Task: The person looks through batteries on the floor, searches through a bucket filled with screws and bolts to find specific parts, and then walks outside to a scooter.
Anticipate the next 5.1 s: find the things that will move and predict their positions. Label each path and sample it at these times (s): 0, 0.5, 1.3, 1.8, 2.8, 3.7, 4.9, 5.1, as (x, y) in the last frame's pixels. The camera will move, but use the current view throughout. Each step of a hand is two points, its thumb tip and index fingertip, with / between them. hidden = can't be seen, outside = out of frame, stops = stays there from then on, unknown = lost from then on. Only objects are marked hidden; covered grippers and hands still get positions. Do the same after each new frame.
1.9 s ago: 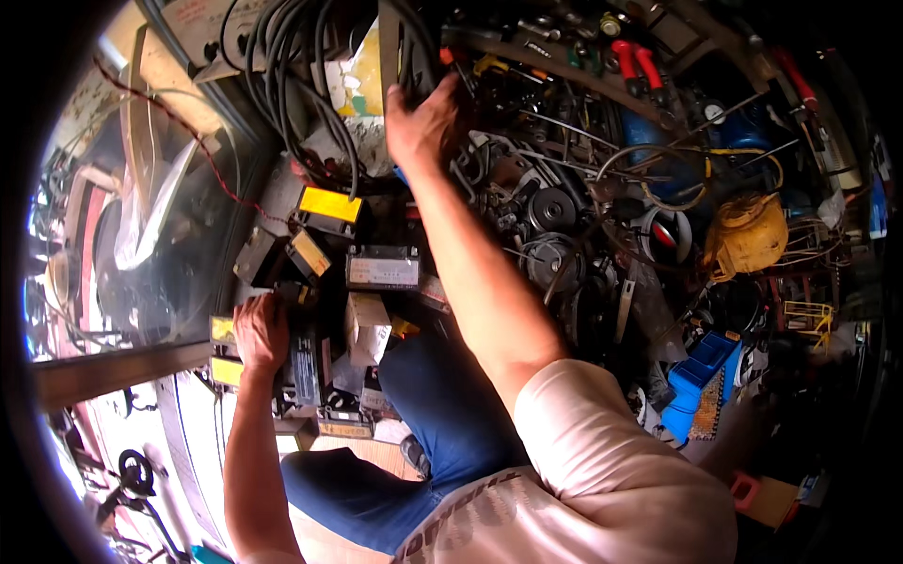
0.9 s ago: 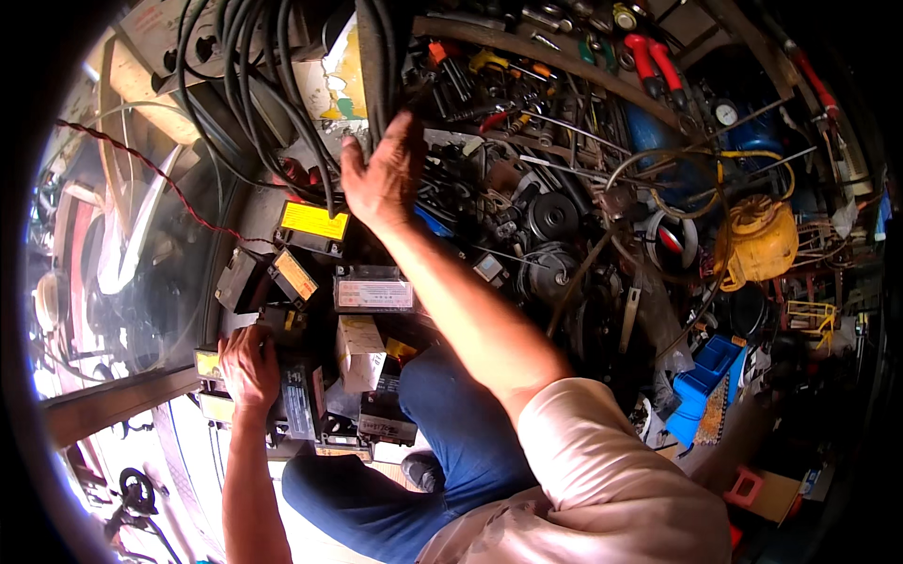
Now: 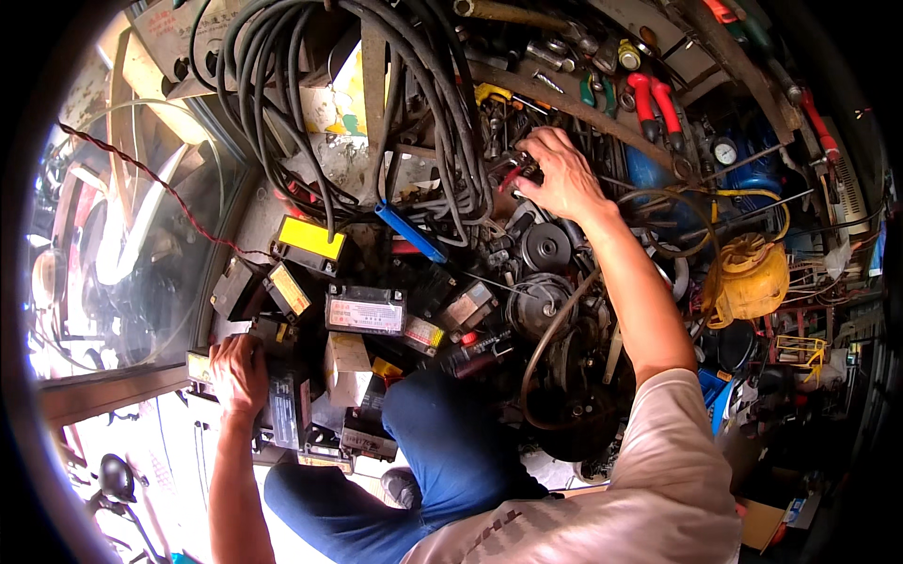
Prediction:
coiled black welding cable: (353, 99) (353, 99) (353, 99) (353, 99) (314, 96) (356, 106) stops
small red-handled tool: (508, 179) (512, 182) (519, 167) (523, 157) (565, 147) hidden hidden hidden
right hand: (523, 182)/(523, 146) (514, 192)/(524, 151) (550, 107)/(565, 94) (540, 149)/(514, 123) (400, 154)/(376, 157) (505, 97)/(508, 86) (500, 88)/(508, 80) (437, 89)/(449, 73)

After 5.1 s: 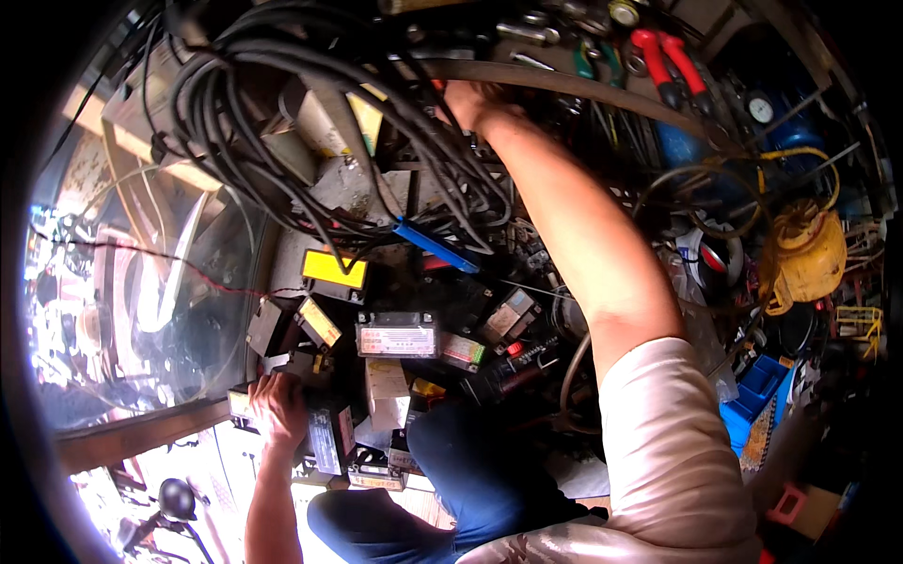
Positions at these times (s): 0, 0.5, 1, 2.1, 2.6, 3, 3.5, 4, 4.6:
small silver socket bit: hidden hidden hidden hidden hidden hidden (512, 329) (348, 440) (352, 456)
small dark metal bolt: hidden hidden hidden hidden hidden hidden hidden (345, 449) (363, 468)
left hand: (296, 388)/(294, 385) (301, 391)/(293, 389) (301, 388)/(295, 389) (312, 380)/(308, 372) (310, 357)/(312, 362) (322, 364)/(322, 362) (297, 365)/(296, 354) (323, 442)/(334, 429) (313, 452)/(327, 434)
right hand: (429, 96)/(440, 76) (501, 52)/(501, 49) (499, 33)/(500, 39) unknown

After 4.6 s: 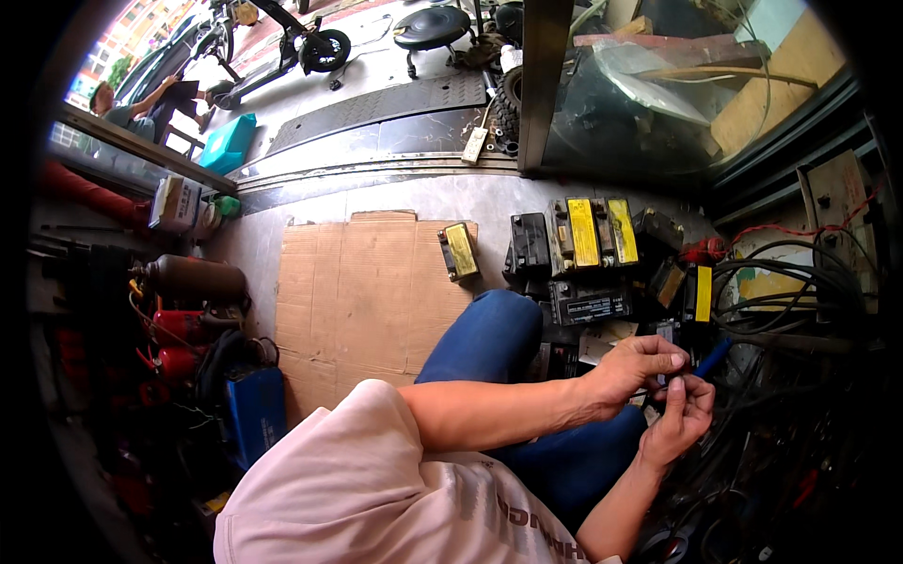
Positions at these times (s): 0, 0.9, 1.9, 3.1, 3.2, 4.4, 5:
small silver socket bit: (667, 381) (641, 360) (639, 384) hidden hidden hidden hidden
small dark metal bolt: (652, 388) hidden (625, 390) hidden hidden hidden hidden
left hand: (680, 355)/(682, 360) (643, 355)/(646, 354) (639, 376)/(632, 379) unknown
right hand: (679, 381)/(680, 384) (648, 367)/(646, 362) (636, 387)/(646, 386) unknown

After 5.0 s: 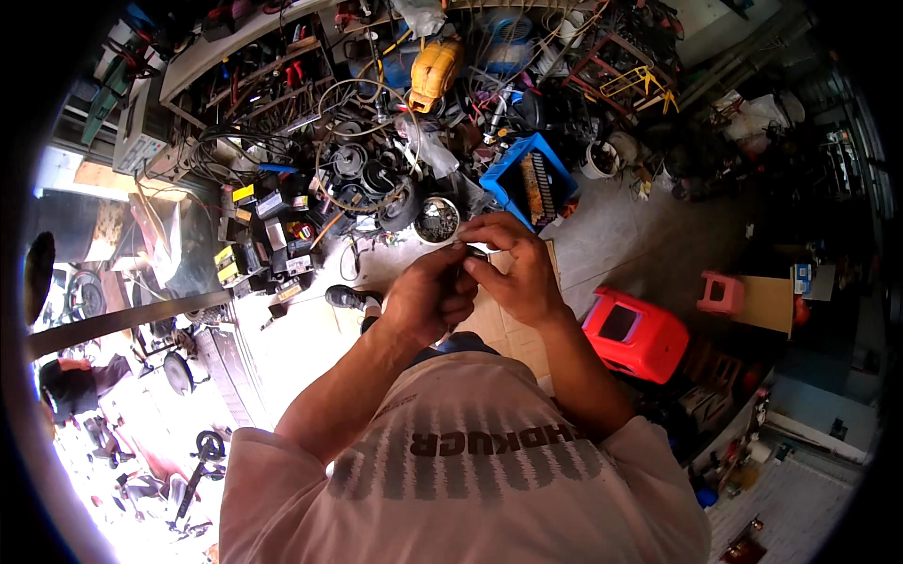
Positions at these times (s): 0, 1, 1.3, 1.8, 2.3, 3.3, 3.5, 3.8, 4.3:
small silver socket bit: (473, 251) (468, 253) (436, 256) (413, 265) (440, 230) (428, 211) (428, 213) (429, 215) (432, 196)
small dark metal bolt: (461, 257) (454, 254) (428, 262) (298, 314) (287, 289) (439, 250) hidden hidden hidden
left hand: (455, 246)/(465, 263) (460, 273)/(459, 263) (423, 257)/(435, 264) (299, 305)/(304, 312) (289, 287)/(293, 294) (435, 252)/(439, 253) (425, 242)/(431, 242) (430, 244)/(436, 243) (435, 239)/(440, 238)
right hand: (475, 261)/(471, 239) (476, 257)/(465, 247) (443, 258)/(431, 251) (410, 271)/(408, 259) (436, 238)/(440, 228) (445, 212)/(437, 212) (440, 219)/(431, 217) (436, 216)/(432, 214) (444, 198)/(435, 198)

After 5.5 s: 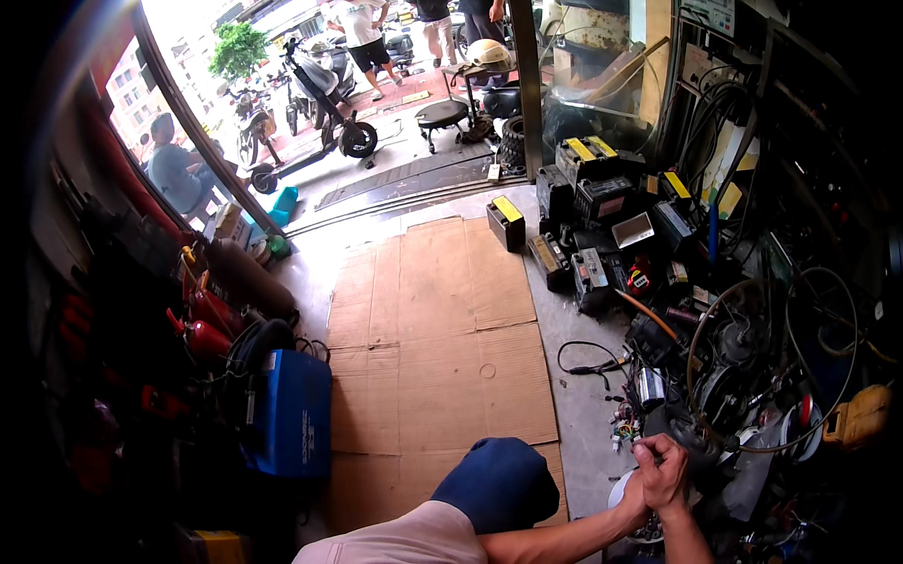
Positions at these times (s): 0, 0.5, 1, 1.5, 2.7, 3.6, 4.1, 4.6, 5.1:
small silver socket bit: (653, 454) (650, 461) (648, 463) (646, 463) (627, 461) (653, 493) (665, 507) hidden hidden
left hand: (662, 464)/(670, 467) (664, 471)/(673, 472) (666, 472)/(675, 472) (663, 475)/(673, 473) (656, 480)/(655, 467) (622, 481)/(621, 489) (624, 525)/(612, 525) stops
right hand: (639, 449)/(640, 449) (632, 453)/(637, 455) (628, 455)/(634, 456) (625, 459)/(632, 456) (612, 467)/(618, 454) (701, 443)/(711, 424) (667, 514)/(673, 503) (670, 499)/(668, 489) (639, 507)/(633, 495)

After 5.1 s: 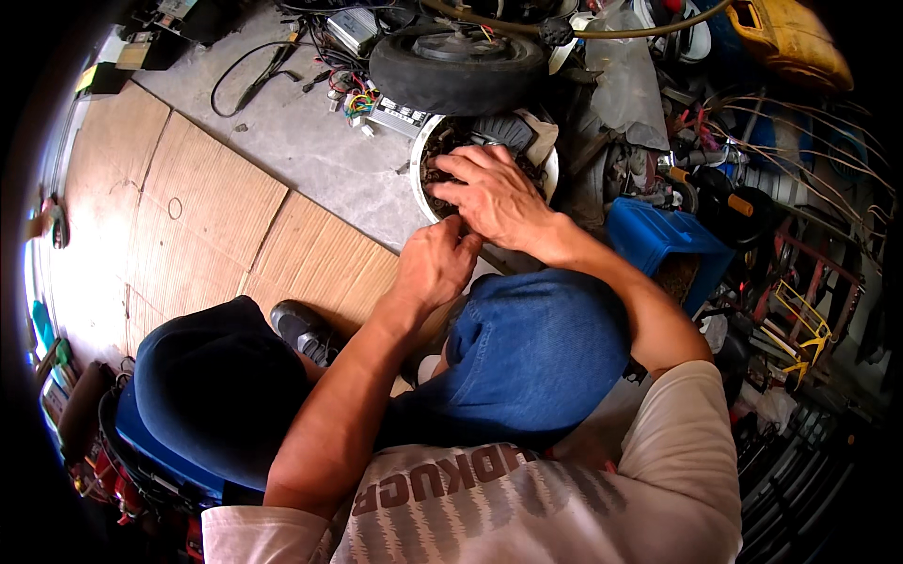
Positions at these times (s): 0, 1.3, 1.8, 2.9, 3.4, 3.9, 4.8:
small silver socket bit: hidden hidden (503, 134) (502, 131) (500, 150) (498, 170) hidden
right hand: (467, 190)/(442, 179) (480, 168)/(490, 128) (508, 143)/(502, 121) (504, 136)/(505, 120) (448, 212)/(438, 194) (508, 192)/(508, 186) (488, 210)/(486, 202)

